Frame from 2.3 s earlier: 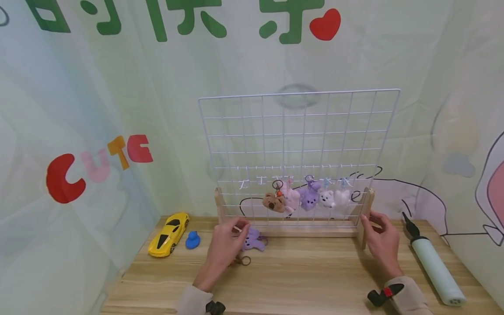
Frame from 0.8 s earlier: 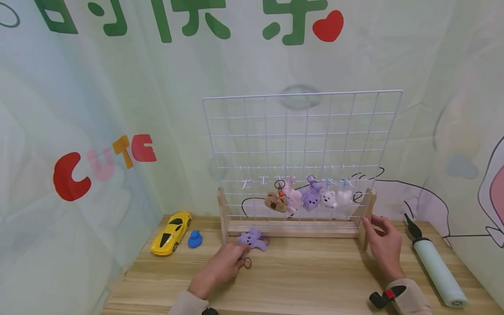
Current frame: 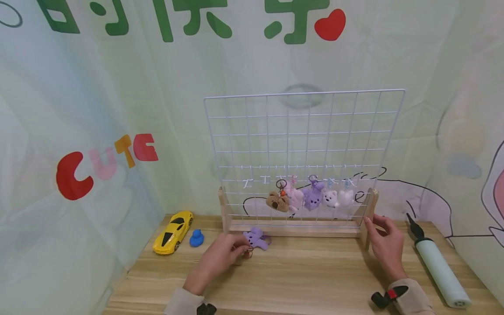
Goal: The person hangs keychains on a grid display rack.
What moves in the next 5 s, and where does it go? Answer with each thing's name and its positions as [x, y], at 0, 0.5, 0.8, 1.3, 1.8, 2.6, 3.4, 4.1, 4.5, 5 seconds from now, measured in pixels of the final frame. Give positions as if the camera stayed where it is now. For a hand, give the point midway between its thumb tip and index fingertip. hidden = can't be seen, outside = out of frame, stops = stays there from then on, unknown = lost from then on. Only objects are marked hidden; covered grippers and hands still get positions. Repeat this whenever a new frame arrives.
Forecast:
brown capybara plush keychain: [246, 254] [255, 254] [251, 243] [255, 226] [263, 210] [267, 204] stops
left hand: [241, 247] [240, 233] [243, 224] [244, 205] [249, 194] [252, 185] [249, 200] [259, 235] [260, 243] [255, 250]

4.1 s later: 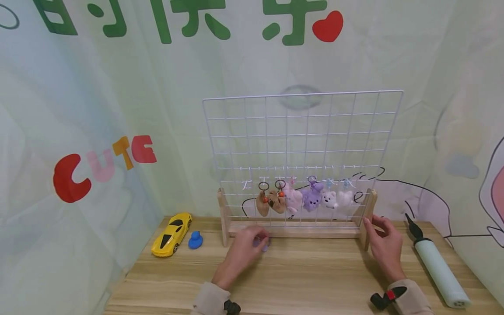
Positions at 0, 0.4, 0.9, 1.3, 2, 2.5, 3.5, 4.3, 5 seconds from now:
purple plush keychain: [258, 242] [254, 239] [248, 238] [247, 239] [257, 258] [257, 254] [253, 244] [249, 224] [241, 227]
left hand: [259, 236] [259, 245] [254, 251] [252, 251] [252, 251] [250, 246] [239, 222] [232, 207] [230, 201]

